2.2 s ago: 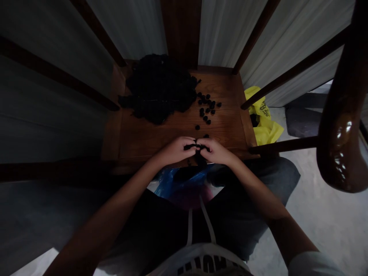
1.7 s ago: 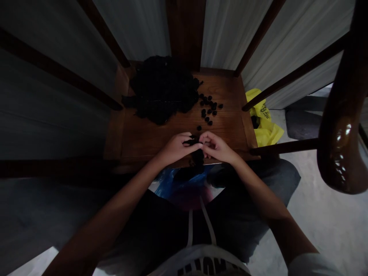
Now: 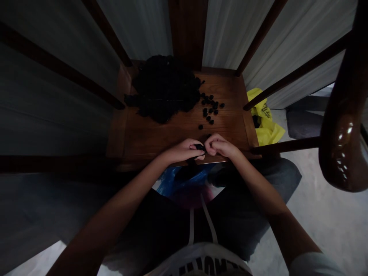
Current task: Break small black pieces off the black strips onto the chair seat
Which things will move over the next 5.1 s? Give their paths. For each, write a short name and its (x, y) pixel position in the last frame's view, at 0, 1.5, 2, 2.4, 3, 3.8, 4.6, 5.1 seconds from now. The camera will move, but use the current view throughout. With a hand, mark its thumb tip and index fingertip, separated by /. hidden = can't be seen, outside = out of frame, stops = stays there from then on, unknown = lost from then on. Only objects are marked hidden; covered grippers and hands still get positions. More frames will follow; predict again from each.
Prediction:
black strip: (197, 152) (201, 147) (201, 144) (200, 144) (202, 149) (199, 145) stops
left hand: (205, 154)/(202, 158) (203, 149)/(195, 146) (200, 145)/(196, 143) (200, 146)/(197, 144) (203, 148)/(203, 151) (199, 146)/(202, 144) (200, 148)/(198, 148) (200, 147)/(196, 150)
right hand: (211, 150)/(213, 153) (213, 130)/(212, 131) (202, 147)/(206, 149) (203, 147)/(203, 144) (205, 147)/(206, 150) (204, 147)/(206, 148) (202, 146)/(208, 147) (200, 145)/(203, 148)

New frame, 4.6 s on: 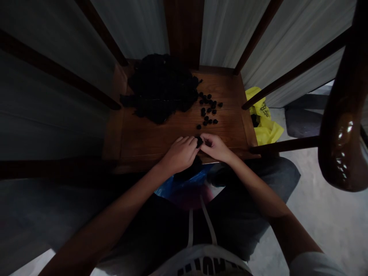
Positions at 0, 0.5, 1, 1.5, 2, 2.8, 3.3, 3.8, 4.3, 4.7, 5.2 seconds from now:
black strip: (198, 148) (199, 145) (202, 145) (197, 147) (198, 143) (196, 148) (195, 147) (185, 147) (188, 146) (195, 145) (196, 146)
small black piece: hidden hidden hidden hidden hidden hidden hidden (220, 137) (208, 129) (207, 122) (197, 119)
left hand: (198, 148)/(196, 149) (198, 148)/(194, 151) (199, 146)/(197, 153) (197, 144)/(197, 150) (205, 146)/(205, 146) (201, 144)/(201, 150) (203, 143)/(199, 153) (196, 138)/(191, 145) (198, 133)/(198, 141) (199, 133)/(201, 140) (200, 136)/(200, 140)
right hand: (201, 146)/(206, 147) (198, 146)/(201, 148) (202, 145)/(202, 146) (205, 148)/(206, 150) (208, 143)/(205, 139) (204, 147)/(202, 148) (201, 146)/(207, 151) (214, 138)/(216, 144) (206, 133)/(204, 129) (208, 125)/(206, 119) (203, 145)/(208, 150)

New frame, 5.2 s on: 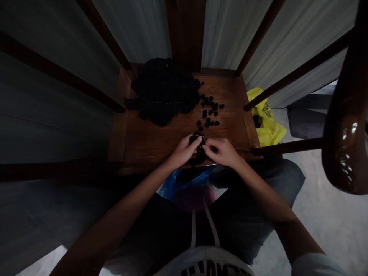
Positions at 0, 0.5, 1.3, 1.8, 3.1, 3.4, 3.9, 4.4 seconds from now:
left hand: (202, 137)/(202, 142) (202, 140)/(203, 140) (203, 142)/(202, 140) (205, 143)/(204, 139) (201, 152)/(201, 154) (202, 151)/(200, 155) (202, 148)/(203, 150) (199, 141)/(201, 142)
right hand: (205, 147)/(210, 151) (206, 150)/(209, 150) (203, 148)/(208, 150) (202, 145)/(202, 139) (206, 148)/(205, 150) (207, 148)/(204, 150) (210, 145)/(208, 150) (206, 146)/(205, 144)

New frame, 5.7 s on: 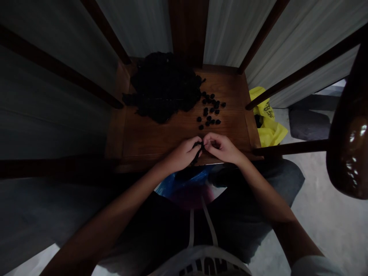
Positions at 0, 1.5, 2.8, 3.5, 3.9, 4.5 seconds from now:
small black piece: hidden (213, 130) (200, 123) stops
left hand: (202, 145)/(203, 150) (201, 139)/(202, 148) (197, 134)/(201, 147) (204, 144)/(198, 151) (205, 144)/(201, 146) (204, 143)/(204, 142)
right hand: (205, 148)/(205, 147) (213, 134)/(209, 131) (208, 137)/(210, 144) (206, 145)/(211, 150) (205, 145)/(207, 145) (206, 148)/(206, 147)

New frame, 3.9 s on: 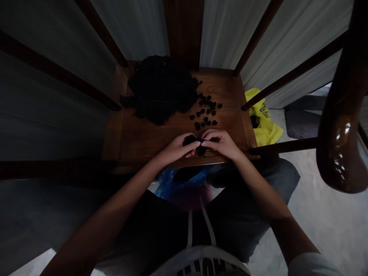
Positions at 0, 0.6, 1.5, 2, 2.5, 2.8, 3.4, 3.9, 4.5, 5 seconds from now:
left hand: (202, 144)/(198, 146) (201, 143)/(201, 143) (197, 138)/(198, 143) (198, 142)/(198, 145) (199, 139)/(196, 146) (196, 139)/(194, 145) (199, 144)/(198, 148) (202, 145)/(201, 151) (203, 142)/(202, 147) (205, 149)/(210, 137)
right hand: (202, 145)/(204, 146) (202, 148)/(203, 148) (204, 142)/(199, 135) (202, 144)/(198, 139) (199, 145)/(198, 141) (199, 145)/(204, 147) stops

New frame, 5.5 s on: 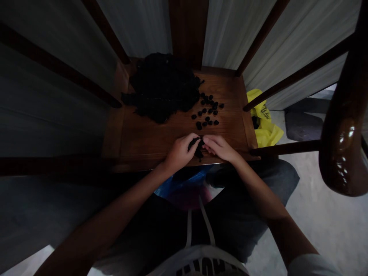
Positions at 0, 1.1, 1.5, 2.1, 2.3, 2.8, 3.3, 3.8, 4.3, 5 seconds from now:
small black piece: hidden hidden hidden hidden hidden (215, 146) (214, 136) (216, 135) (210, 119) (208, 122)
left hand: (199, 141)/(201, 141) (203, 145)/(206, 142) (203, 146)/(203, 152) (204, 150)/(200, 157) (202, 151)/(199, 157) (200, 146)/(193, 150) (202, 138)/(203, 140) (204, 140)/(201, 140) stops
right hand: (203, 140)/(205, 149) (203, 141)/(205, 149) (205, 143)/(208, 151) (207, 152)/(210, 156) (209, 152)/(209, 157) (214, 148)/(216, 154) (207, 136)/(210, 139) (206, 134)/(212, 138) (208, 121)/(212, 117) (208, 138)/(212, 142)

